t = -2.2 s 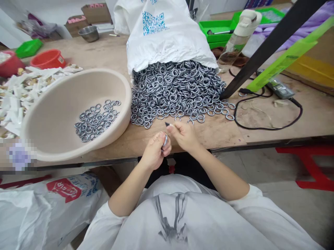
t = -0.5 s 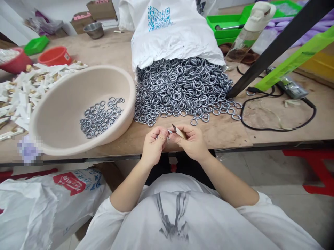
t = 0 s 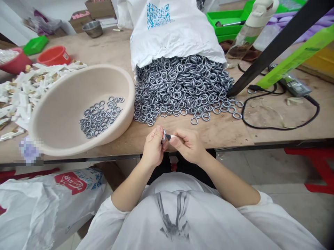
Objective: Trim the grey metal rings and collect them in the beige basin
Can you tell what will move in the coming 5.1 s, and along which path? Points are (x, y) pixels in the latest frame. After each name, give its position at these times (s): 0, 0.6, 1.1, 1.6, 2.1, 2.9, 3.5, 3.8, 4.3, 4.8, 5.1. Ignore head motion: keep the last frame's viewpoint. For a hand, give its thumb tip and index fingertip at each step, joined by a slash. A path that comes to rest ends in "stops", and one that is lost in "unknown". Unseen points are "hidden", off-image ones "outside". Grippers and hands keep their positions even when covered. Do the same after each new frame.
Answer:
small trimming knife with white handle: (173, 138) (170, 138) (190, 119) (176, 130) (173, 135) (185, 116) (173, 137) (176, 132) (164, 116) (179, 123) (177, 125)
bunch of grey metal rings: (163, 138) (165, 139) (158, 138) (169, 142) (166, 139) (155, 138) (166, 140) (167, 142) (153, 137) (166, 133) (168, 134)
grey metal ring: (194, 121) (194, 121) (183, 126) (171, 132) (167, 129) hidden hidden hidden hidden hidden hidden
left hand: (163, 124)/(163, 139) (166, 126)/(164, 141) (161, 125)/(162, 127) (171, 128)/(172, 138) (169, 124)/(165, 136) (157, 124)/(162, 125) (168, 125)/(167, 136) (171, 130)/(170, 141) (155, 129)/(158, 128) (172, 124)/(173, 126) (170, 121)/(167, 128)
right hand: (169, 137)/(173, 144) (168, 136)/(177, 143) (186, 122)/(188, 123) (168, 132)/(170, 128) (169, 139)/(178, 143) (176, 116)/(178, 125) (171, 138)/(179, 145) (173, 131)/(183, 140) (169, 115)/(169, 116) (170, 123)/(170, 130) (171, 126)/(172, 126)

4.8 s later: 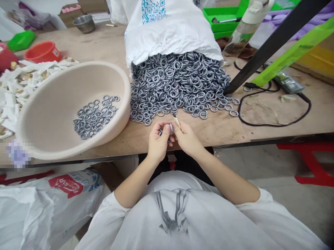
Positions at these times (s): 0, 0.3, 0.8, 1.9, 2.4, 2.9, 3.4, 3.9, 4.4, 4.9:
small trimming knife with white handle: (177, 122) (175, 124) (177, 124) (173, 137) (172, 136) (174, 116) (180, 115) (177, 122) (177, 123) (167, 134)
bunch of grey metal rings: hidden hidden hidden hidden hidden hidden hidden (164, 121) (166, 131) (162, 130)
left hand: (170, 124)/(171, 125) (167, 120)/(165, 127) (169, 126)/(171, 130) (165, 127)/(164, 135) (167, 131)/(166, 137) (110, 113)/(101, 95) (155, 122)/(148, 109) (158, 125)/(164, 119) (169, 125)/(167, 137) (165, 122)/(162, 134)
right hand: (168, 122)/(168, 129) (169, 125)/(170, 125) (166, 123)/(167, 127) (169, 140)/(179, 146) (168, 136)/(177, 143) (170, 115)/(179, 125) (177, 115)/(178, 123) (167, 124)/(168, 120) (168, 127)/(166, 128) (164, 137)/(171, 141)

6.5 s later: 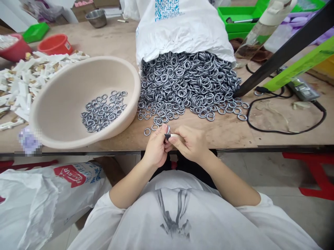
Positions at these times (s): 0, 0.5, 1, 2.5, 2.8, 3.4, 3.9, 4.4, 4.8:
small trimming knife with white handle: (172, 136) (171, 138) (147, 132) (161, 128) (159, 124) (171, 129) (165, 138) (161, 125) (172, 128)
bunch of grey metal rings: (168, 134) (166, 135) (123, 146) (142, 147) (136, 145) (160, 142) (157, 143) (144, 142) (159, 144)
left hand: (171, 123)/(167, 135) (168, 126)/(165, 140) (121, 136)/(126, 136) (148, 136)/(146, 146) (137, 135)/(140, 135) (160, 127)/(161, 137) (161, 128)/(158, 138) (147, 132)/(150, 134) (157, 127)/(162, 134)
right hand: (169, 139)/(174, 140) (167, 137)/(176, 142) (147, 133)/(150, 131) (156, 130)/(160, 130) (156, 128)/(159, 130) (162, 128)/(166, 133) (159, 143)/(172, 147) (161, 128)/(162, 126) (159, 129)/(166, 135)

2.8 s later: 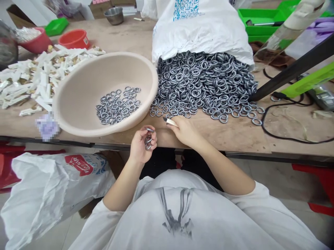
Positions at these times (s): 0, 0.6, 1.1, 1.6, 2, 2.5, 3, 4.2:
small trimming knife with white handle: (170, 122) (185, 127) (179, 134) (172, 123) (187, 125) (177, 135) (183, 115) (182, 132)
bunch of grey metal rings: (148, 140) (173, 138) (170, 138) (157, 137) (171, 140) (170, 140) (167, 143) (173, 141)
left hand: (151, 129)/(153, 130) (175, 124)/(174, 133) (177, 124)/(171, 134) (161, 127)/(163, 130) (172, 123)/(174, 131) (174, 120)/(170, 133) (171, 126)/(168, 139) (179, 126)/(174, 135)
right hand: (167, 125)/(169, 127) (178, 124)/(179, 130) (174, 139)/(184, 144) (171, 126)/(173, 123) (175, 125)/(179, 132) (173, 137)/(183, 142) (175, 117)/(182, 124) (178, 134)/(187, 142)

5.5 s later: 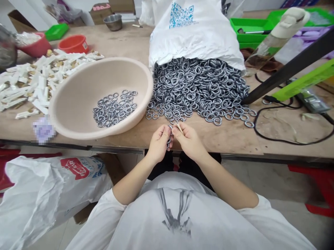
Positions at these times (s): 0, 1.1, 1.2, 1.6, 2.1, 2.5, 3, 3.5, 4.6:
small trimming knife with white handle: (179, 128) (172, 120) (177, 118) (182, 127) (173, 138) (176, 117) (182, 114) (181, 128) (173, 123)
bunch of grey metal rings: (169, 140) (152, 139) (152, 138) (165, 141) (165, 144) (159, 145) (155, 139) (164, 139) (157, 142)
left hand: (172, 126)/(171, 135) (155, 129)/(157, 127) (155, 126)/(159, 127) (169, 127)/(168, 137) (170, 127)/(167, 137) (165, 131)/(165, 142) (159, 123)/(158, 128) (169, 129)/(170, 135) (163, 133)/(164, 136)
right hand: (172, 126)/(173, 132) (173, 122)/(175, 124) (170, 121)/(173, 126) (171, 127)/(175, 132) (167, 142)/(177, 145) (171, 118)/(176, 122) (173, 114)/(176, 121) (170, 131)/(170, 125) (171, 127)/(173, 125)

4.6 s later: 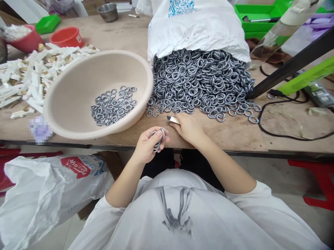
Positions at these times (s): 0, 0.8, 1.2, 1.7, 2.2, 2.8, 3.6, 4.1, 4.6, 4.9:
small trimming knife with white handle: (174, 120) (176, 121) (176, 131) (179, 116) (183, 121) (182, 125) (182, 114) (178, 116) (175, 117) (183, 116)
bunch of grey metal rings: (158, 140) (163, 140) (164, 141) (159, 142) (164, 140) (166, 141) (165, 142) (166, 146) hidden hidden
left hand: (164, 131)/(165, 134) (168, 124)/(166, 132) (170, 127)/(168, 134) (164, 130)/(168, 134) (170, 124)/(171, 128) (173, 124)/(170, 133) (173, 125)/(168, 135) (172, 127)/(168, 136) unknown
right hand: (171, 124)/(173, 121) (173, 123)/(173, 129) (173, 133)/(178, 142) (177, 120)/(181, 118) (173, 122)/(176, 129) (174, 126)/(177, 133) (180, 118)/(187, 129) (175, 120)/(183, 130) (174, 120)/(176, 119) (181, 119)/(182, 121)

